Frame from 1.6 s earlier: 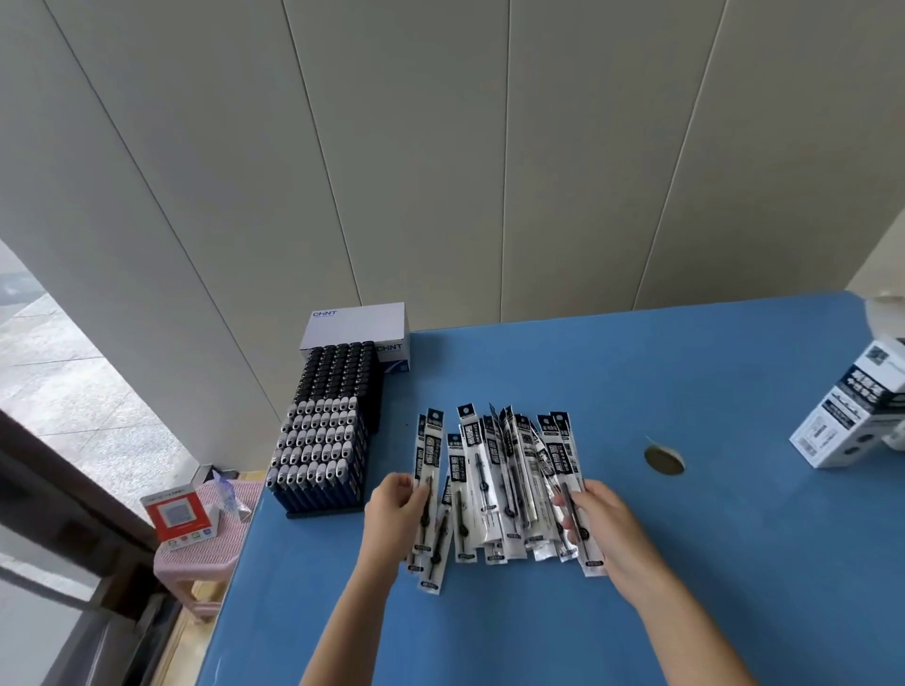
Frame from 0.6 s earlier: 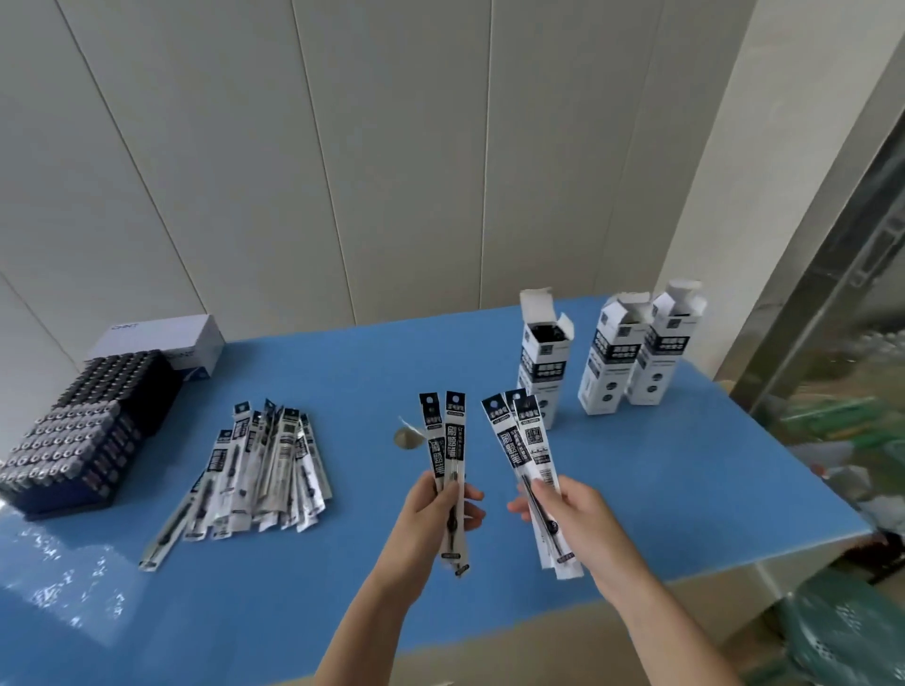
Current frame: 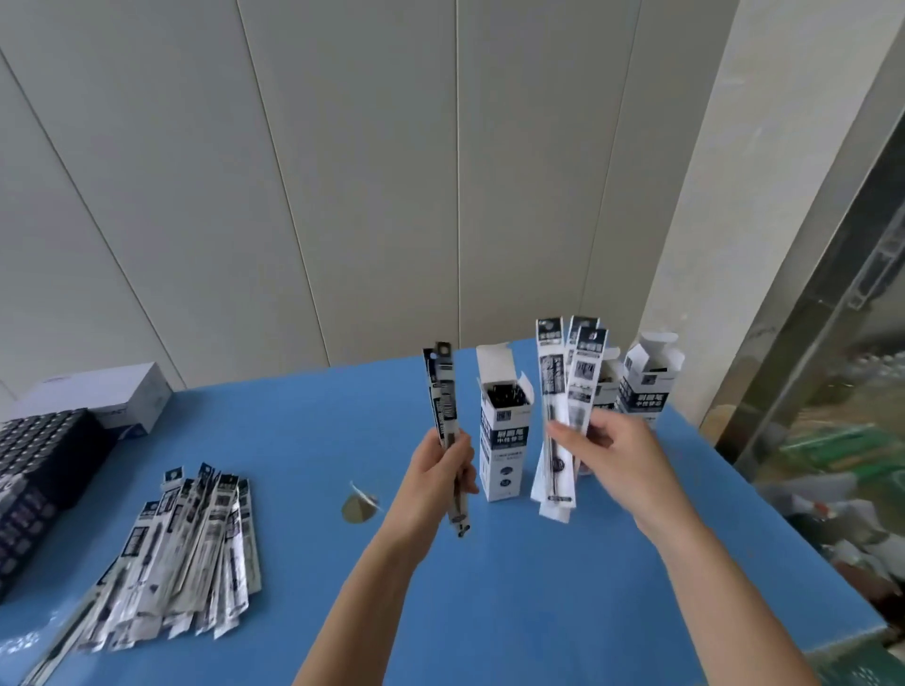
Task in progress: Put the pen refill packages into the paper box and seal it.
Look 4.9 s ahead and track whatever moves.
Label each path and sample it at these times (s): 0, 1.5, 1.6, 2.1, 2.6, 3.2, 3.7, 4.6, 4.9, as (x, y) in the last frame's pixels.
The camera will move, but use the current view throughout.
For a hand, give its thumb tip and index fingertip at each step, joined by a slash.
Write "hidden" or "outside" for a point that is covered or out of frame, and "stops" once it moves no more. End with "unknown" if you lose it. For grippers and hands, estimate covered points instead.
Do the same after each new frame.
bunch of pen refill packages: (564, 414) (514, 334) (511, 334) (507, 346) (510, 358) (507, 359) (512, 364) (503, 377) (501, 377)
bunch of pen refill packages: (448, 436) (470, 397) (471, 398) (468, 397) (471, 395) stops
left hand: (466, 431)/(468, 448) (490, 394)/(491, 408) (491, 394)/(490, 407) (487, 392)/(488, 405) (491, 389)/(489, 403) stops
right hand: (545, 420)/(566, 437) (501, 351)/(523, 365) (501, 350)/(523, 364) (500, 362)/(506, 361) (501, 384)/(536, 386) (494, 369)/(531, 375) (498, 366)/(535, 368) (501, 376)/(503, 369) (494, 369)/(501, 368)

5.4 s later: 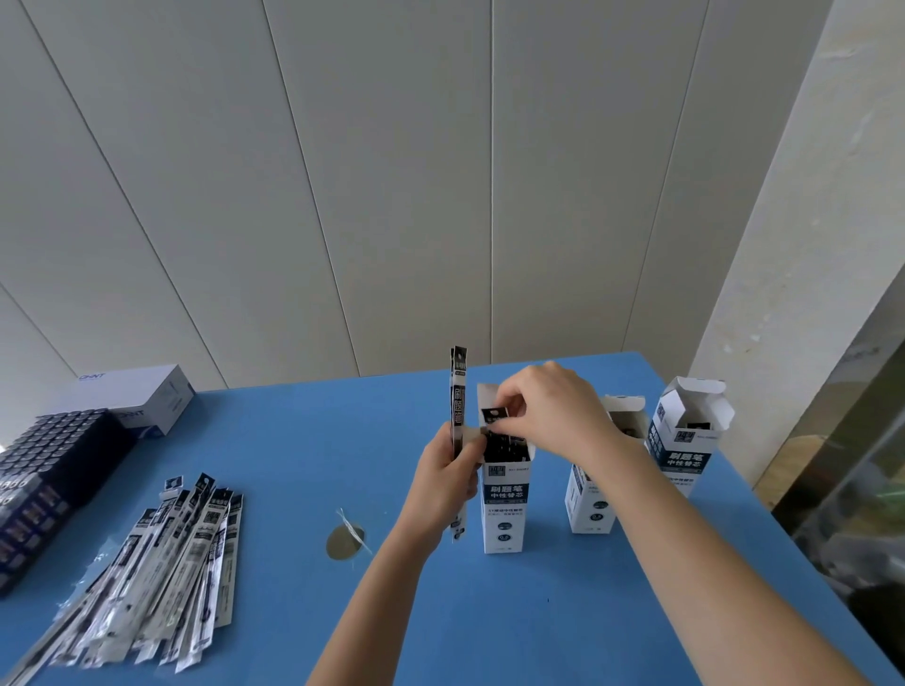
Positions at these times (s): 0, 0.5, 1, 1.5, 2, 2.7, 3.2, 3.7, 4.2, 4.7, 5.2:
bunch of pen refill packages: (496, 430) (501, 443) (500, 451) hidden hidden hidden hidden hidden hidden hidden hidden
bunch of pen refill packages: (458, 437) (457, 438) (456, 439) (433, 423) (422, 379) (454, 387) (469, 391) (481, 388) (471, 395) (470, 395) (477, 399)
left hand: (481, 435)/(472, 452) (484, 433)/(473, 452) (481, 436)/(478, 450) (442, 415)/(461, 439) (451, 377)/(451, 395) (478, 395)/(490, 399) (489, 405)/(497, 407) (496, 407)/(487, 429) (494, 414)/(496, 417) (490, 416)/(494, 418) (497, 418)/(502, 420)
right hand: (485, 413)/(490, 411) (499, 422)/(491, 414) (499, 423)/(489, 422) (493, 457)/(496, 415) (496, 485)/(511, 445) (498, 480)/(516, 441) (496, 477)/(516, 440) stops

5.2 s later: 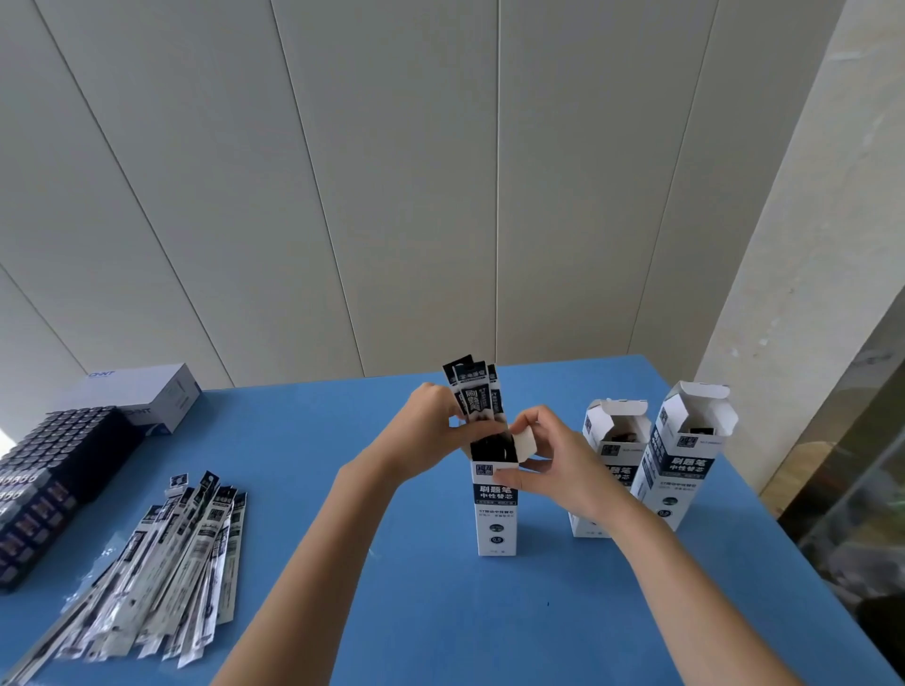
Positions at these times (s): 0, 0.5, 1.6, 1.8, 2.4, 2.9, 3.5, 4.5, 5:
bunch of pen refill packages: (478, 402) (477, 402) (486, 398) (484, 401) (486, 401) (489, 401) (490, 409) (504, 417) (504, 419)
left hand: (498, 420)/(502, 423) (492, 422)/(484, 438) (495, 412)/(493, 424) (492, 420)/(483, 429) (491, 418)/(483, 426) (490, 417)/(485, 424) (484, 402)/(473, 410) (495, 416)/(493, 414) (503, 416)/(503, 386)

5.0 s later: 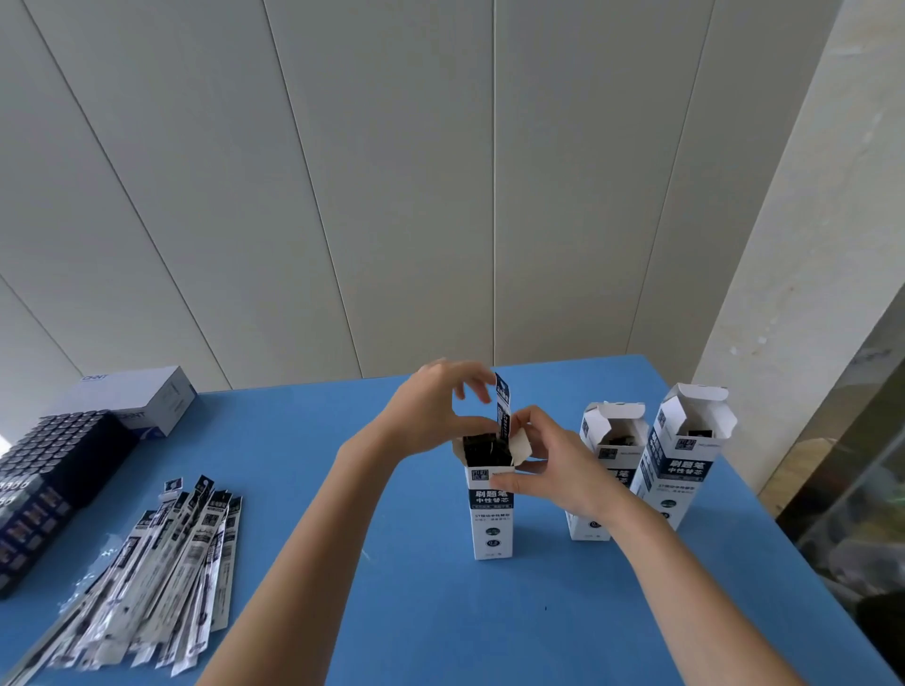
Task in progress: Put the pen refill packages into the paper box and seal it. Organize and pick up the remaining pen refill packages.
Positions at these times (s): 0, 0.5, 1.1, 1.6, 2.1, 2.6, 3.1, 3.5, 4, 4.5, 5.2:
bunch of pen refill packages: (499, 423) (494, 437) (491, 448) (488, 444) (494, 444) (498, 441) (490, 446) (490, 446) hidden hidden hidden
left hand: (499, 420)/(499, 389) (499, 422)/(507, 418) (495, 435)/(506, 441) (474, 430)/(479, 430) (478, 421)/(476, 434) (491, 433)/(470, 456) (426, 424)/(425, 426) (477, 431)/(508, 435) (481, 435)/(491, 409) (478, 434)/(499, 434) (471, 452)/(495, 432)
right hand: (489, 478)/(505, 438) (489, 475)/(508, 426) (488, 477)/(507, 429) (489, 476)/(508, 434) (488, 474)/(508, 432) (487, 472)/(507, 431) (489, 476)/(502, 434) (488, 467)/(489, 414) (495, 444)/(501, 402) (509, 431)/(488, 419) (483, 509)/(485, 453)

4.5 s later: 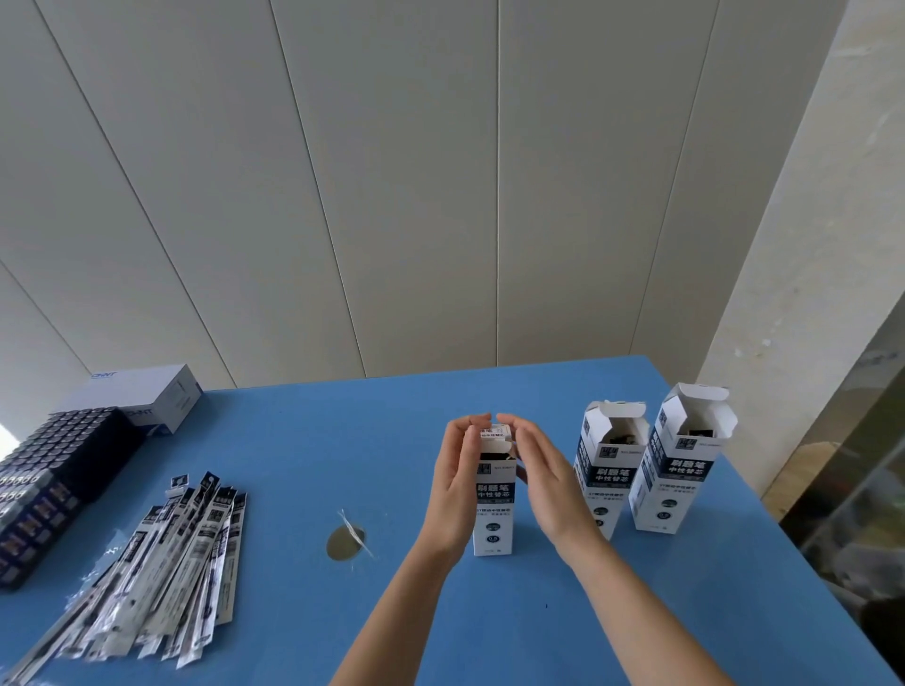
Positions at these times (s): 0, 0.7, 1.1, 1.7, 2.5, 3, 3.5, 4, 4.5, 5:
tall white and black paper box: (493, 495) (489, 495) (450, 463) stops
bunch of pen refill packages: hidden hidden hidden hidden (212, 576) (221, 560) (226, 565) (215, 562) (184, 579) (164, 600)
bunch of pen refill packages: hidden hidden hidden hidden (69, 611) (80, 593) (94, 590) (83, 595) (56, 596) (37, 600)
left hand: (480, 432)/(501, 432) (473, 449)/(497, 430) (351, 547)/(364, 544) (179, 682)/(202, 657) (13, 663)/(20, 624) (58, 612)/(65, 605) (137, 561)/(87, 578) (108, 576)/(63, 584) (62, 594)/(57, 592) (48, 592)/(63, 588)
right hand: (511, 429)/(490, 417) (484, 506)/(487, 451) (451, 484)/(454, 445) (438, 581)/(445, 554) (189, 590)/(236, 555) (211, 576)/(244, 566) (210, 587)/(246, 560) (196, 585)/(221, 564) (170, 601)/(174, 594) (161, 594)/(136, 607)

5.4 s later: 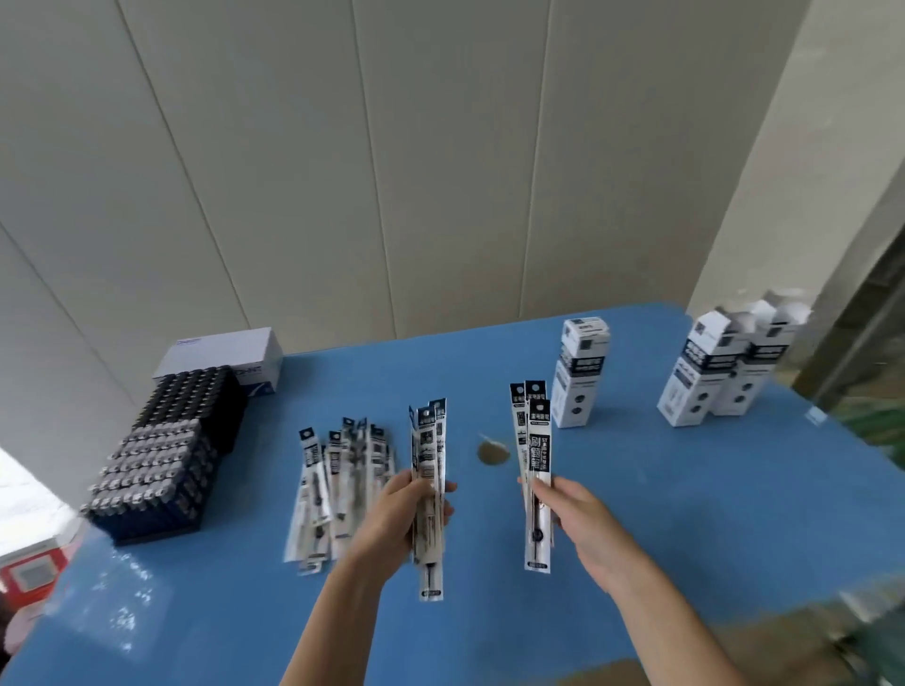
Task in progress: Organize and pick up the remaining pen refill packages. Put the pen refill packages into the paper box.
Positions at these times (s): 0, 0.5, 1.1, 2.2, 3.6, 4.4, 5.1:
bunch of pen refill packages: (534, 474) (756, 436) (850, 250) (737, 294) (734, 346) stops
bunch of pen refill packages: (428, 495) (633, 468) (711, 305) (698, 323) (734, 280) (726, 250) (752, 251)
tall white and black paper box: (703, 369) (703, 369) (703, 369) (703, 369) (681, 405) stops
left hand: (431, 489)/(443, 486) (640, 446)/(637, 459) (743, 320)/(715, 316) (704, 324)/(717, 329) (746, 291)/(755, 305) (750, 258)/(740, 263) (760, 262)/(769, 266)
right hand: (530, 478)/(514, 476) (740, 448)/(738, 459) (814, 267)/(813, 274) (727, 318)/(761, 321) (730, 359)/(716, 310) (732, 363)/(737, 309) (731, 366)/(742, 312)

